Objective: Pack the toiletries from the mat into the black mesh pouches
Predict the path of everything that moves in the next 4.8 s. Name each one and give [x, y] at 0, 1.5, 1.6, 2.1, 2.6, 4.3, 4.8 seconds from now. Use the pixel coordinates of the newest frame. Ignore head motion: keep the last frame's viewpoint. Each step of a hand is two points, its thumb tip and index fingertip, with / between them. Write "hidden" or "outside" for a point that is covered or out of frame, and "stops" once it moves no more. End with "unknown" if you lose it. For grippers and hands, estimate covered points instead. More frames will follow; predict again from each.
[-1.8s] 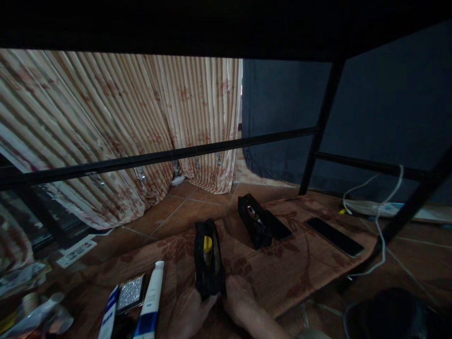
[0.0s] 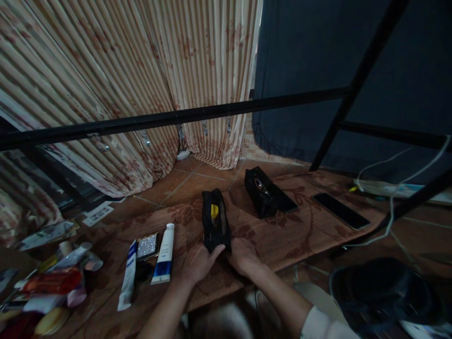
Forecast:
left hand: [222, 245]/[215, 249] [217, 254]/[213, 255] [220, 253]/[215, 254] [225, 254]/[217, 251] [223, 252]/[221, 247] [218, 246]/[211, 249] [218, 246]/[213, 249]

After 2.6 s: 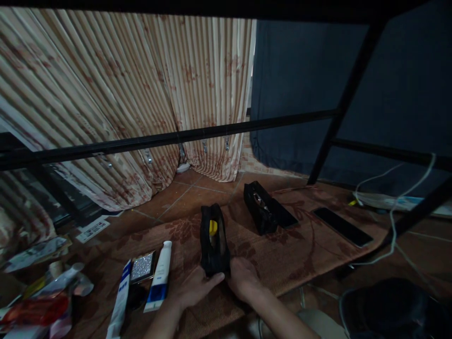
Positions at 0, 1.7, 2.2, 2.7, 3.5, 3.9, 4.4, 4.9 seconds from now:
left hand: [222, 274]/[220, 267] [217, 266]/[210, 270] stops
right hand: [230, 273]/[230, 272] [225, 267]/[230, 272] [226, 265]/[230, 272] [226, 264]/[230, 271] [224, 261]/[232, 269] [224, 261]/[231, 270] [225, 265]/[233, 269] [226, 267]/[233, 269]

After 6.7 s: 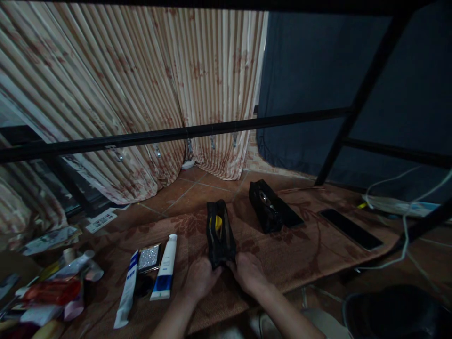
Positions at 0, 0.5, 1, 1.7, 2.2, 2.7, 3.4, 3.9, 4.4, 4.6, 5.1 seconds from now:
left hand: [220, 268]/[218, 266] [219, 268]/[218, 264] [220, 267]/[219, 265] [223, 266]/[220, 266] [223, 259]/[217, 266] [223, 261]/[217, 264] [222, 262]/[217, 261] [223, 263]/[218, 264] [215, 280]/[216, 276] [213, 285]/[215, 280] [216, 288]/[215, 277]
right hand: [231, 261]/[236, 265] [232, 262]/[235, 266] [232, 262]/[235, 264] [232, 262]/[235, 265] [233, 262]/[235, 266] [233, 262]/[235, 265] [232, 262]/[234, 267] [233, 262]/[234, 266] [244, 280]/[239, 276] [263, 293]/[256, 288] [267, 298]/[259, 295]

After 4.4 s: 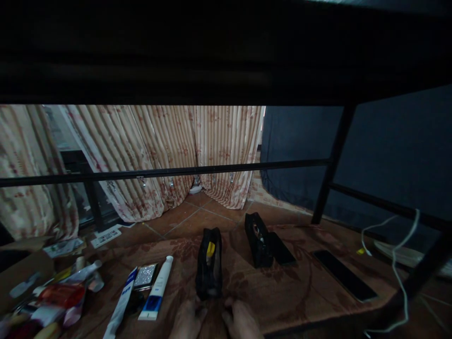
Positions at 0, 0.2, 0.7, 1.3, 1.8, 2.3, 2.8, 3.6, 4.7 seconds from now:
left hand: [201, 307]/[204, 303] [199, 312]/[202, 307] [201, 315]/[201, 304] [206, 302]/[200, 304] [204, 301]/[201, 304] [200, 301]/[200, 303] [203, 303]/[200, 299] [200, 305]/[202, 302] [203, 298]/[201, 300]
right hand: [228, 311]/[225, 307] [246, 329]/[240, 323] [246, 331]/[239, 328] [251, 328]/[245, 330] [247, 331]/[242, 335] [222, 307]/[225, 297] [223, 300]/[222, 304] [219, 303]/[221, 309] [215, 297]/[223, 302]

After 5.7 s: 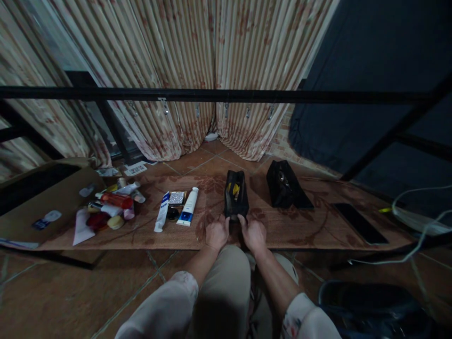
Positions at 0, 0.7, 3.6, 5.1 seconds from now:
right hand: [240, 216]/[243, 220] [237, 218]/[242, 225] [240, 227]/[240, 227] [241, 229]/[240, 228]

